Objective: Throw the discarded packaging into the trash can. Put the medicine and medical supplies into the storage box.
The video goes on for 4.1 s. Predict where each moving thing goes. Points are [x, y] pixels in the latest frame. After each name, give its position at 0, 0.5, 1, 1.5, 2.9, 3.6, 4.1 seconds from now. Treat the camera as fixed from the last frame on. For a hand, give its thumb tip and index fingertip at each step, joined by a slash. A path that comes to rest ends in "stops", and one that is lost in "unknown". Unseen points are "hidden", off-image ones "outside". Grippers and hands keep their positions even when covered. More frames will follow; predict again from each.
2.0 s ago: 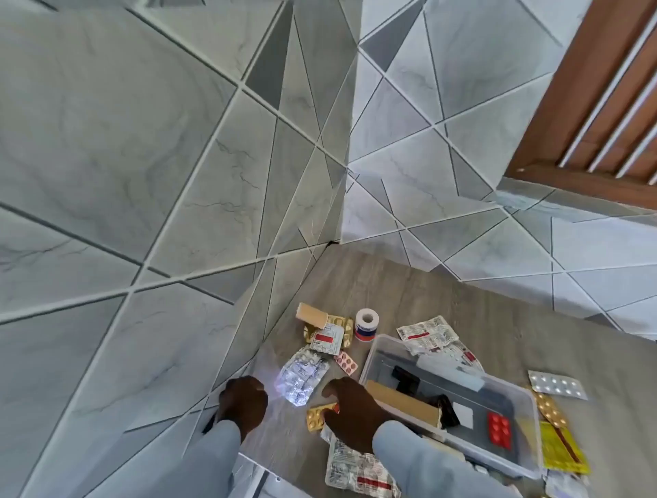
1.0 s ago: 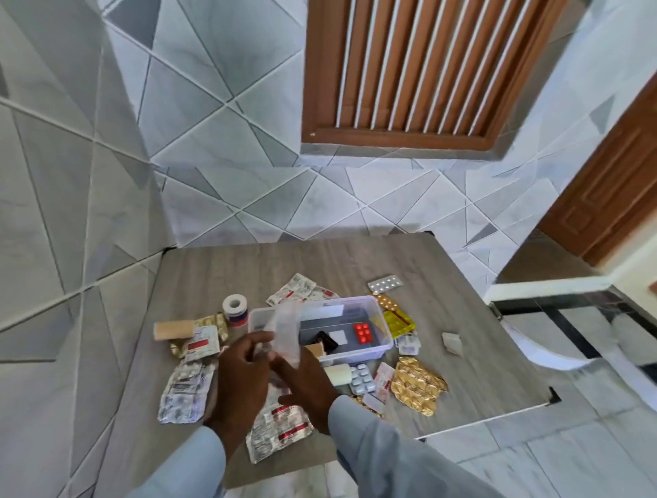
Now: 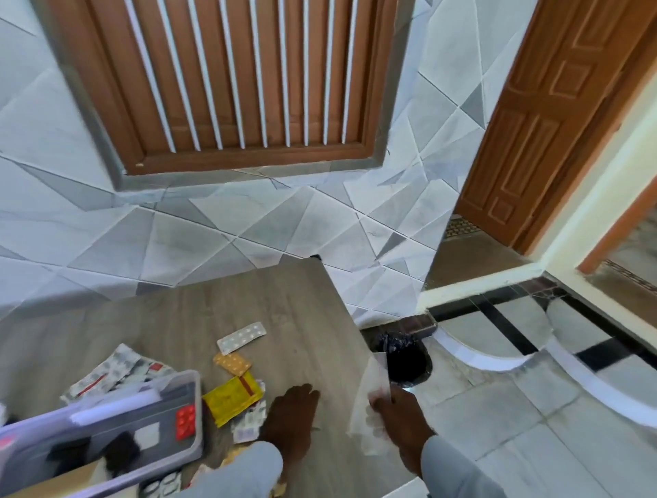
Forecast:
clear plastic wrapper: [370, 406] [415, 323] [446, 298] [418, 311] hidden hidden hidden
small yellow and white empty packet: [354, 374] [398, 338] [448, 324] [424, 323] hidden hidden hidden
left hand: [303, 417]/[314, 381] [396, 332]/[394, 334] [444, 323]/[437, 311] [421, 322]/[420, 319] [375, 276]/[376, 271] [408, 206]/[400, 193] unknown
right hand: [370, 401]/[368, 404] [415, 339]/[405, 338] [452, 313]/[448, 313] [429, 320]/[434, 319] [382, 283]/[374, 276] [437, 173]/[425, 128] outside/[222, 417]

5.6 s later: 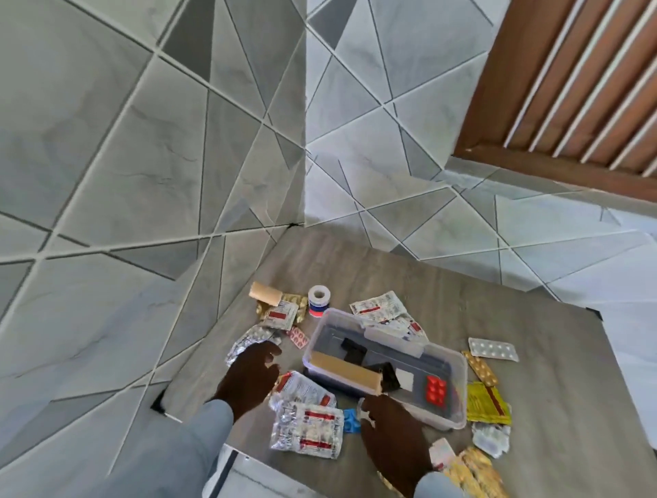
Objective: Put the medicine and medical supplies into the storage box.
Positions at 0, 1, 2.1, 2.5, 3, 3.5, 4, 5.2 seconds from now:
red and blue adhesive tape roll: [318, 301] [312, 294] [346, 341] stops
cream gauze roll: [375, 416] [375, 416] [375, 416] [375, 416] [365, 414] [375, 336] [365, 351] [365, 351]
bunch of silver blister packs: [249, 342] [249, 342] [249, 342] [249, 342] [249, 342] [249, 342] [249, 342] [239, 329]
gold blister pack with white and red strip: [282, 311] [282, 311] [282, 311] [282, 311] [282, 311] [282, 311] [282, 311] [289, 284]
left hand: [276, 369]/[283, 354] [269, 301]/[275, 286] [331, 339]/[328, 337] [307, 363]/[311, 351] [314, 364]/[317, 359] [332, 330]/[339, 316] [262, 322]/[247, 307] [239, 328]/[236, 318]
right hand: [362, 412]/[360, 393] [309, 300]/[314, 278] [353, 336]/[354, 338] [394, 394]/[396, 395] [351, 457]/[370, 435] [365, 333]/[383, 341] [353, 305]/[359, 311] [286, 283]/[300, 286]

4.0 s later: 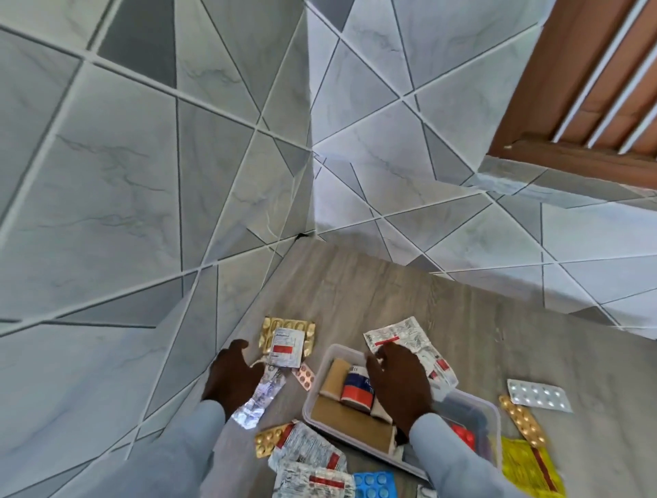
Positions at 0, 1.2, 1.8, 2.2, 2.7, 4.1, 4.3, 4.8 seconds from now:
bunch of silver blister packs: [260, 396] [236, 373] [433, 426] [429, 442] hidden hidden hidden hidden
gold blister pack with white and red strip: [286, 341] [294, 318] [530, 414] [481, 443] [438, 441] stops
large white foil strips with red stripes: [313, 483] [313, 483] [313, 483] [313, 483] [313, 483] [337, 490] [343, 489] outside
silver foil strip with red stripe: [308, 449] [308, 449] [308, 449] [308, 449] [308, 449] [325, 451] [319, 449] [299, 450]
left hand: [263, 364]/[248, 344] [238, 370]/[233, 361] [420, 412]/[439, 386] [421, 405]/[433, 398] [412, 402]/[421, 403] outside/[316, 457] outside/[323, 456] outside/[360, 468]
right hand: [369, 350]/[375, 355] [290, 319]/[307, 320] [547, 419]/[542, 419] [499, 441]/[493, 416] [467, 428]/[460, 400] outside outside outside

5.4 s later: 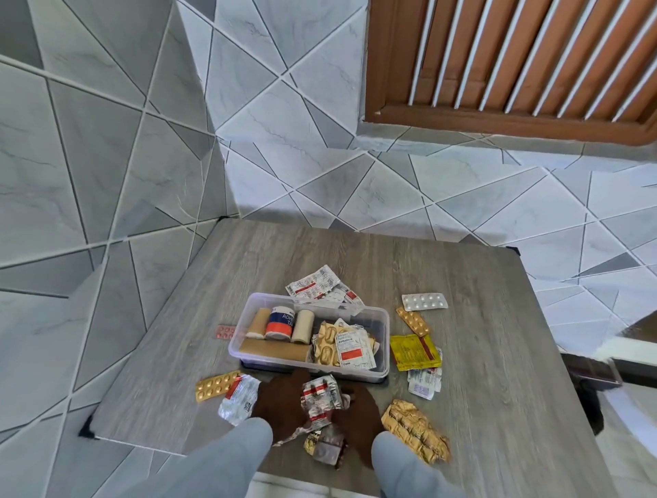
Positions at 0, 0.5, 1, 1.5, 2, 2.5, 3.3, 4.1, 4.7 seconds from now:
large white foil strips with red stripes: [320, 399] [307, 386] [340, 332] [327, 340] stops
silver foil strip with red stripe: [239, 398] [239, 398] [243, 387] [295, 330] [337, 336] stops
large crumpled gold blister pack: [416, 430] [416, 430] [416, 430] [416, 430] [416, 430] [416, 430] [368, 439] [319, 436] [322, 421]
blue blister pack: [294, 392] [294, 392] [294, 392] [294, 392] [294, 392] [294, 392] [302, 389] [295, 429] [283, 441]
left hand: [313, 412]/[310, 385] [301, 396]/[302, 379] [265, 377]/[287, 371] [272, 306]/[290, 300] [298, 324]/[299, 316] [353, 432]/[357, 405] [327, 435]/[319, 392] [286, 416]/[280, 385] [272, 414]/[268, 390]
right hand: [328, 417]/[331, 394] [322, 393]/[313, 387] [359, 332]/[357, 324] [324, 313]/[336, 315] [369, 335]/[379, 323] [393, 444]/[424, 399] [373, 444]/[373, 440] [320, 445]/[315, 433] [326, 425]/[318, 412]

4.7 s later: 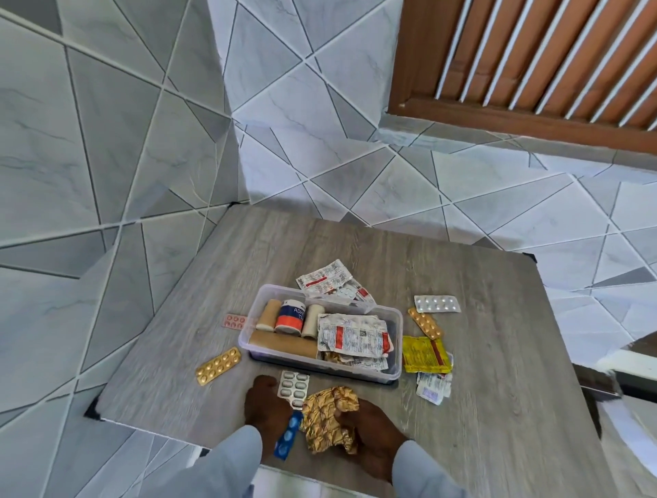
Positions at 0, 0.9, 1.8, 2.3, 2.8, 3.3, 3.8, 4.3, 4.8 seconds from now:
large crumpled gold blister pack: [330, 419] [357, 334] [366, 341] stops
blue blister pack: [288, 434] [274, 406] [348, 332] [349, 331] [349, 331] [349, 331] [349, 331] [349, 331] hidden
orange-gold blister strip: [219, 366] [219, 366] [219, 366] [219, 366] [232, 352] [225, 355] [240, 408] [325, 329] [348, 341]
silver capsule blister pack with small gold strip: [294, 388] [294, 388] [294, 388] [294, 388] [280, 388] [291, 404] [281, 396] [366, 316] [367, 333]
left hand: [279, 408]/[276, 383] [289, 415]/[270, 379] [306, 325]/[296, 343] [234, 384]/[224, 354] [230, 360]/[231, 338] [227, 370]/[224, 337] [239, 407]/[250, 381] [329, 335]/[320, 305] [346, 325]/[352, 316]
right hand: [334, 423]/[327, 410] [374, 327]/[371, 318] [348, 366]/[345, 351] [293, 447]/[272, 379] [286, 412]/[280, 389] [278, 424]/[312, 384] [271, 415]/[292, 377] [346, 335]/[377, 304] [381, 340]/[382, 331]

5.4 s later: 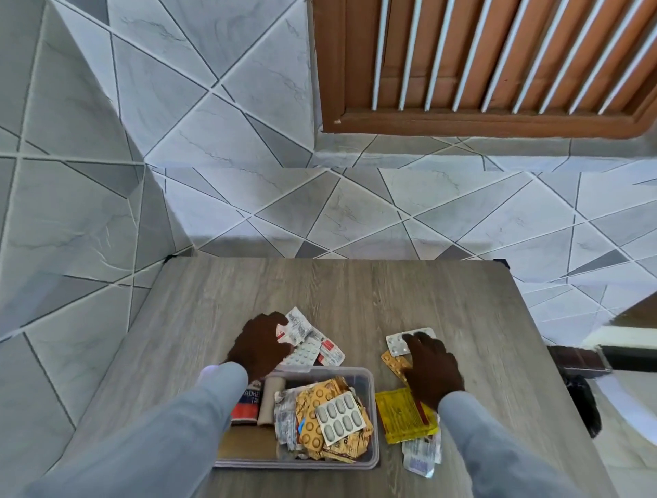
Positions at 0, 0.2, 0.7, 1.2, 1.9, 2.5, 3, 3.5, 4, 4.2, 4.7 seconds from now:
bunch of white printed medicine strips: [295, 334] [300, 336] [314, 330] [314, 344] [281, 311] [235, 424] [248, 452] stops
silver and orange round-pill blister strips: [404, 344] [397, 348] [392, 347] [383, 352] [350, 318] [287, 418] [314, 438] stops
yellow sachet with white packets: [406, 415] [406, 415] [406, 415] [406, 415] [406, 415] [406, 415] [406, 415] [420, 423] [419, 417] [431, 403] [288, 402]
left hand: [292, 345]/[287, 323] [294, 347]/[286, 307] [309, 348]/[316, 297] [296, 364]/[310, 311] [282, 318]/[276, 312] [241, 396]/[256, 361] [270, 396]/[283, 378] [405, 427]/[414, 383] [405, 441]/[415, 394] [423, 437]/[428, 374] [287, 406]/[296, 375]
right hand: [404, 365]/[406, 330] [415, 354]/[399, 316] [392, 365]/[401, 342] [391, 365]/[393, 353] [351, 332]/[351, 328] [300, 412]/[295, 388] [348, 399]/[341, 378] [422, 433]/[446, 430] [410, 428]/[407, 424] [430, 410]/[424, 406] [303, 421]/[301, 412]

